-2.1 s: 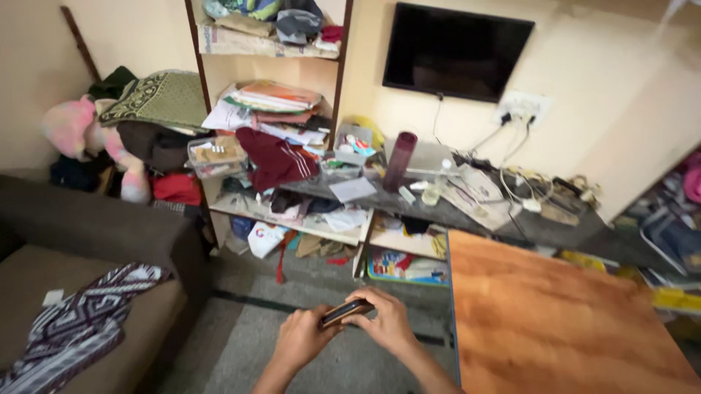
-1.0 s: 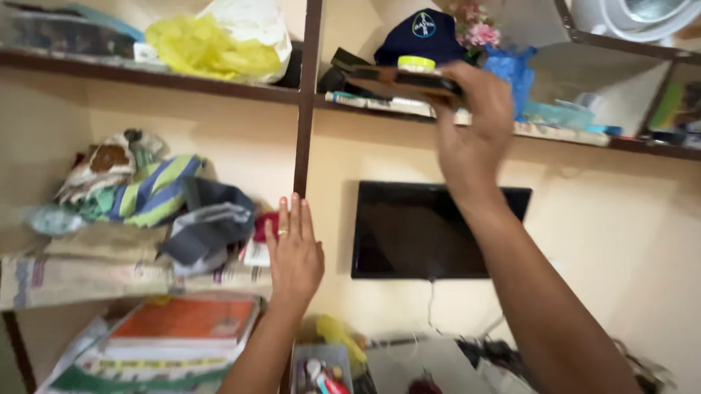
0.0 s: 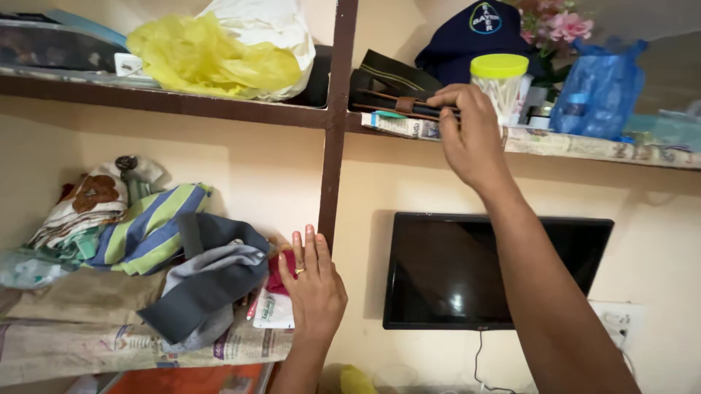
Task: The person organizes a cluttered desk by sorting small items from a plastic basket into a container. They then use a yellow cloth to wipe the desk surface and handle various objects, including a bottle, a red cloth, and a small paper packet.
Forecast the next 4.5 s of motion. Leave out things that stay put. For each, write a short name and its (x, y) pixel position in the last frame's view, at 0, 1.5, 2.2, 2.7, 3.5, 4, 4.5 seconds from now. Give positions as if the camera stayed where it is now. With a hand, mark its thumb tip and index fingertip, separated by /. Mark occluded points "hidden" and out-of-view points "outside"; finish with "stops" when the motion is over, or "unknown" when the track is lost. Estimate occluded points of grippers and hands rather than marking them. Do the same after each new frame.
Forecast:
left hand: (330, 265)/(317, 234) outside outside outside outside outside outside
right hand: (445, 111)/(438, 102) outside outside outside outside outside outside

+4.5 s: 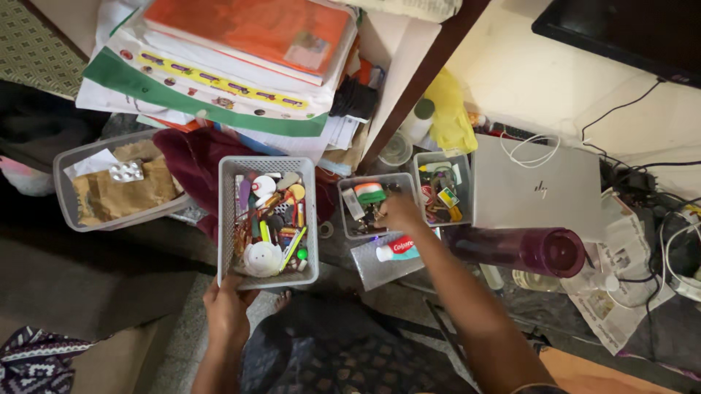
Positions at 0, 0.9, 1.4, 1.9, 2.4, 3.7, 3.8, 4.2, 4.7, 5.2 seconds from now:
grey perforated plastic basket: (268, 222) (272, 223) (283, 225) (283, 233) (280, 233) (282, 223) (286, 223) (292, 224) stops
small clear plastic container: (442, 189) (442, 189) (442, 189) (442, 189) (442, 189) (442, 189) (442, 189) (439, 186) (398, 215) (391, 205)
small orange and white tube: (352, 204) (352, 204) (352, 204) (352, 204) (384, 188) (441, 229) (443, 227) (452, 222) (459, 244) (456, 229)
bunch of thin bangles: (385, 205) (381, 215) (399, 213) (285, 238) (284, 237) (283, 226) (287, 224) (294, 224) (298, 218) (298, 216)
left hand: (235, 275)/(242, 265) (239, 279)/(245, 270) (244, 276)/(255, 271) (246, 287)/(254, 280) (242, 290)/(251, 278) (241, 275)/(248, 272) (242, 275)/(249, 270) (249, 271)/(256, 264) (249, 264)/(257, 257) (247, 265)/(253, 259)
right hand: (378, 227)/(382, 218) (389, 222)/(387, 220) (401, 213)/(397, 211) (365, 202)/(366, 191) (372, 198)/(382, 180) (428, 232)/(432, 222) (428, 226)/(434, 218) (430, 216)/(438, 211) (441, 225)/(432, 233) (450, 204)/(441, 213)

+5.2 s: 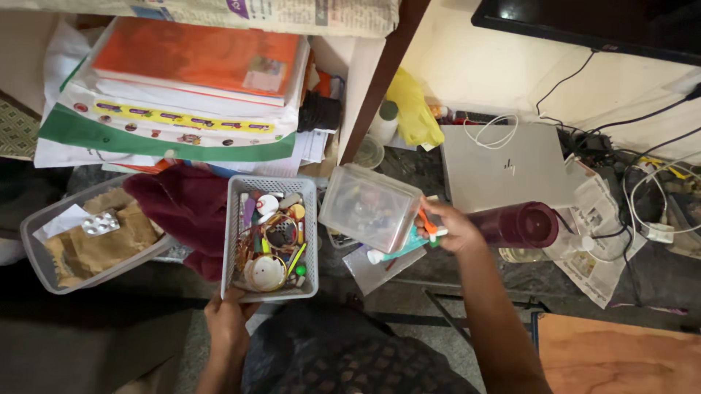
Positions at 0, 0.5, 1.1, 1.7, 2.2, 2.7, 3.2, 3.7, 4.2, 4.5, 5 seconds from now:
grey perforated plastic basket: (271, 239) (270, 236) (267, 236) (269, 238) (270, 252) (302, 285) (318, 344) (283, 354) (275, 329) (257, 325) (254, 319)
Colgate toothpaste tube: (396, 247) (396, 247) (396, 247) (396, 247) (396, 247) (396, 247) (396, 247) (396, 247) (396, 247) (400, 231) (426, 245)
small clear plastic container: (369, 208) (420, 191) (427, 183) stops
small orange and white tube: (428, 223) (439, 214) (422, 315) (477, 320) (443, 300) (445, 293) (443, 281) (446, 279) (452, 289) (442, 285) (419, 278)
bunch of thin bangles: (280, 233) (279, 231) (278, 232) (284, 237) (282, 248) (314, 279) (327, 333) (295, 342) (285, 320) (268, 315) (265, 311)
left hand: (235, 291)/(241, 283) (235, 288)/(244, 283) (232, 288)/(237, 282) (231, 285)/(235, 277) (233, 303)/(237, 295) (282, 346)/(283, 333) outside outside outside/(260, 393) (226, 393)/(235, 384) (217, 382)/(229, 377)
right hand: (425, 198)/(419, 208) (427, 204)/(434, 202) (412, 291)/(416, 286) (487, 288)/(482, 299) (431, 281)/(448, 280) (433, 278)/(445, 270) (433, 278)/(438, 253) (435, 272)/(440, 243) (440, 265)/(448, 241) (391, 256)/(388, 234) (425, 253)/(433, 234)

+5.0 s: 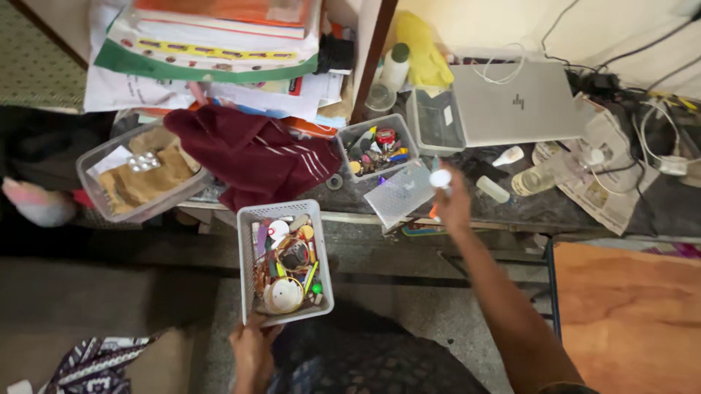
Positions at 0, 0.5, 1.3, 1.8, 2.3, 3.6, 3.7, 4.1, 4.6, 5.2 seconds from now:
grey perforated plastic basket: (285, 263) (296, 255) (308, 247) (312, 246) (316, 252) (331, 262) (330, 263) (330, 263) (331, 262) (319, 251)
Colgate toothpaste tube: (440, 177) (450, 120) (427, 134) stops
silver bubble wrap packet: (400, 195) (400, 195) (400, 195) (400, 195) (400, 195) (400, 195) (400, 195) (429, 201) (446, 212) (446, 212)
small orange and white tube: (435, 211) (458, 163) (421, 120) stops
bunch of thin bangles: (294, 255) (304, 247) (314, 238) (318, 237) (322, 245) (338, 255) (337, 255) (335, 255) (337, 253) (325, 242)
left hand: (258, 317)/(268, 314) (275, 307)/(279, 301) (301, 300)/(305, 293) (306, 300)/(307, 294) (308, 306)/(309, 299) (328, 317)/(329, 311) (329, 319)/(328, 311) (329, 319)/(328, 312) (327, 317)/(328, 312) (309, 300)/(310, 294)
right hand: (439, 187)/(446, 166) (458, 136)/(457, 112) (421, 154)/(418, 151) (404, 175)/(404, 173) (403, 187)/(391, 172) (412, 192)/(414, 190) (402, 173)/(402, 168) (419, 208)/(417, 188) (443, 182)/(447, 167) (429, 180)/(417, 168)

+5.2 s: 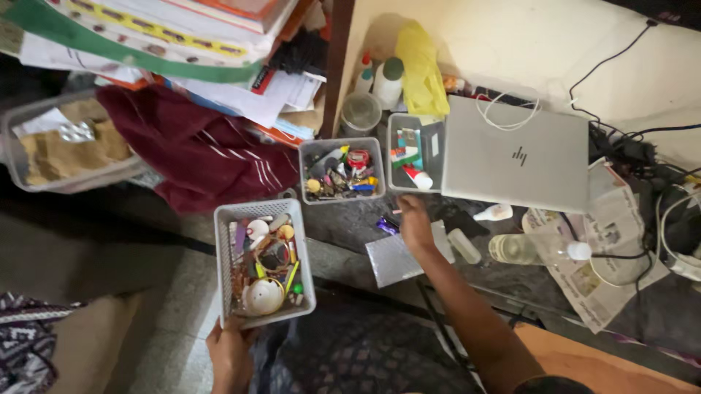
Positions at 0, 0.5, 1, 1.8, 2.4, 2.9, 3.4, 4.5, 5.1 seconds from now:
grey perforated plastic basket: (264, 263) (258, 258) (263, 260) (228, 265) (263, 253) (253, 253) (253, 254) (250, 260) (258, 261)
bunch of thin bangles: (273, 255) (267, 252) (273, 253) (239, 258) (272, 247) (264, 247) (263, 248) (261, 255) (266, 254)
small pink stick: (396, 211) (396, 211) (396, 211) (396, 211) (382, 198) hidden hidden hidden hidden
left hand: (234, 315)/(241, 307) (226, 312)/(234, 305) (233, 314)/(240, 303) (209, 324)/(215, 315) (235, 311)/(241, 301) (230, 311)/(235, 302) (227, 312)/(235, 303) (228, 322)/(233, 311) (234, 321)/(241, 311)
right hand: (406, 213)/(398, 197) (407, 222)/(394, 208) (391, 230)/(398, 225) (395, 211)/(406, 196) (381, 197)/(384, 194) (407, 208)/(403, 201) (390, 226)/(385, 226) (382, 230)/(380, 221) (378, 223)/(374, 222)

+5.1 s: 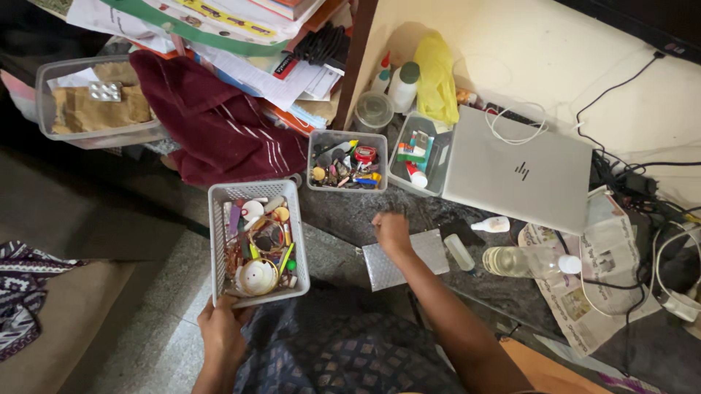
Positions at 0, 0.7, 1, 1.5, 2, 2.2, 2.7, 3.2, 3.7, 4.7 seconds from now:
grey perforated plastic basket: (259, 243) (254, 242) (255, 247) (254, 245) (235, 244) (223, 242) (223, 242) (252, 231) (268, 235) (248, 242)
bunch of thin bangles: (267, 238) (264, 236) (264, 241) (263, 240) (245, 242) (234, 240) (233, 240) (264, 227) (280, 230) (260, 237)
left hand: (227, 297)/(235, 288) (225, 298)/(232, 287) (226, 302)/(234, 293) (217, 295)/(226, 286) (189, 288)/(200, 287) (177, 286)/(190, 285) (174, 290)/(188, 288) (215, 282)/(223, 277) (233, 286)/(239, 282) (211, 293)/(218, 290)
right hand: (378, 224)/(375, 222) (379, 222)/(381, 216) (351, 248)/(362, 227) (358, 245)/(358, 232) (360, 252)/(361, 246) (362, 241)/(362, 239) (378, 155)/(374, 151) (438, 220)/(435, 216) (423, 223)/(419, 222) (391, 261)/(394, 241)

